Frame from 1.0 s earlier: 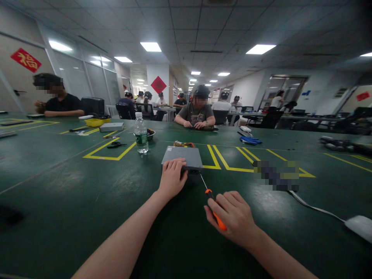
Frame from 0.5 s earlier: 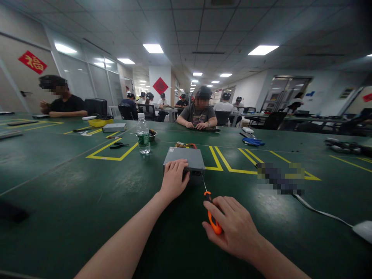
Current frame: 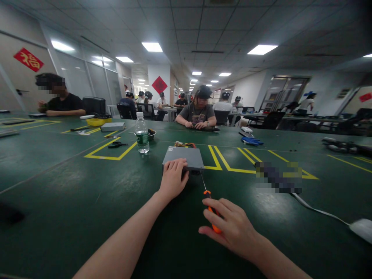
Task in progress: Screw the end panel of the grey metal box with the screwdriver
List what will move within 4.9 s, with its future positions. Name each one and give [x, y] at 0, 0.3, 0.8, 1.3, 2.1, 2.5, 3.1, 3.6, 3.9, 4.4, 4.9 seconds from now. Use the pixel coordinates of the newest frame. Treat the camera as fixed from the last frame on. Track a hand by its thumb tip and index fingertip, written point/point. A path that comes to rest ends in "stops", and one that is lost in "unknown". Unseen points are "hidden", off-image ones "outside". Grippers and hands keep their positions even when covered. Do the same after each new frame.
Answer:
right hand: [205, 225]/[204, 216] [211, 217]/[208, 213] [216, 211]/[206, 204] [207, 219]/[201, 208] [206, 230]/[202, 213] [203, 230]/[202, 214] [205, 231]/[199, 213] [203, 234]/[197, 214] [203, 230]/[204, 214] [203, 219]/[201, 210] [206, 223]/[199, 209]

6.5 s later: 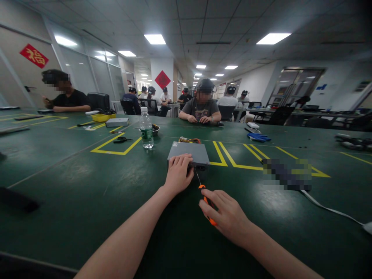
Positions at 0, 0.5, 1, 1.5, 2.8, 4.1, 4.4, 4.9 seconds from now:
left hand: [192, 169]/[194, 162] [196, 171]/[196, 172] [191, 169]/[197, 160] [193, 167]/[197, 161] stops
right hand: [207, 206]/[200, 205] [193, 214]/[194, 201] [197, 217]/[198, 211] [194, 222]/[195, 210] [195, 219]/[193, 206] [204, 198]/[201, 197] [199, 193]/[205, 200] [198, 205]/[197, 192]

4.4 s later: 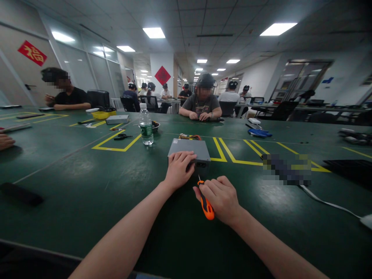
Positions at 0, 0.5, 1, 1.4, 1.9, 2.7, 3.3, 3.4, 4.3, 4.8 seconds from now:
orange and black screwdriver: [203, 191] [202, 189] [201, 188] [198, 189] [204, 189] [222, 188] [220, 187] [218, 188] [210, 187] [211, 187]
left hand: [193, 164]/[197, 158] [193, 165]/[197, 158] [193, 164]/[197, 158] [193, 164]/[198, 158] [193, 164]/[197, 158] [193, 165]/[197, 158] [190, 164]/[196, 161] [190, 164]/[194, 165] [192, 163]/[192, 161] [192, 165]/[197, 156]
right hand: [198, 188]/[203, 194] [196, 199]/[195, 186] [201, 200]/[195, 200] [194, 211]/[196, 200] [201, 197]/[200, 194] [219, 191]/[217, 192] [215, 191]/[213, 191] [210, 196]/[212, 193] [211, 212]/[203, 197] [212, 206]/[205, 193]

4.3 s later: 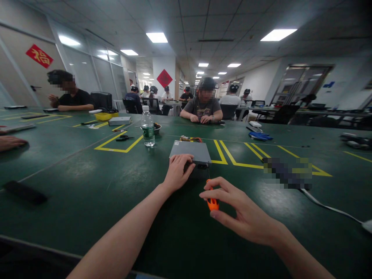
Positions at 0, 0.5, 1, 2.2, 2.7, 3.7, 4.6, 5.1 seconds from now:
orange and black screwdriver: [210, 188] [212, 188] [214, 190] [217, 189] [219, 186] [216, 190] [210, 193] [204, 194]
right hand: [212, 213]/[203, 198] [213, 208]/[205, 195] [212, 203]/[211, 198] [212, 205]/[212, 200] [217, 198]/[216, 194] [216, 201]/[211, 195] [209, 201]/[206, 197] [202, 204]/[198, 199]

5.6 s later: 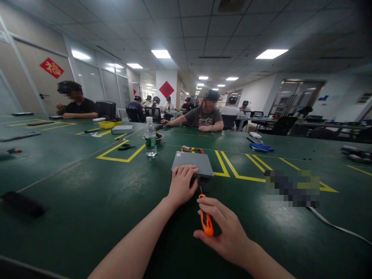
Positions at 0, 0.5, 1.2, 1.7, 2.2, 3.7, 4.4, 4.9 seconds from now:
right hand: [198, 231]/[199, 209] [203, 231]/[202, 214] [206, 237]/[200, 217] [202, 240]/[196, 220] [203, 239]/[197, 218] [204, 237]/[200, 214] [202, 243]/[203, 220] [203, 239]/[203, 219]

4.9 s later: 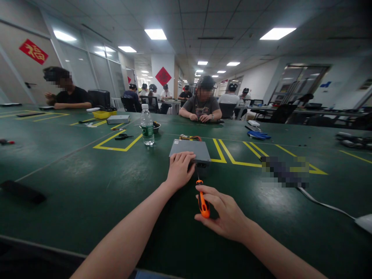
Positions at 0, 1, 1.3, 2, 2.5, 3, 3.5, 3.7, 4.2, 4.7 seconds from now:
orange and black screwdriver: [201, 191] [218, 187] [218, 187] [212, 191] [212, 192] [213, 192] [212, 192] [209, 190] stops
right hand: [199, 217]/[199, 199] [219, 204]/[216, 190] [219, 204]/[215, 190] [209, 215]/[209, 201] [209, 216]/[211, 201] [209, 215]/[211, 200] [209, 216]/[210, 200] [208, 215]/[203, 198] [209, 216]/[201, 197] [205, 216]/[203, 200]

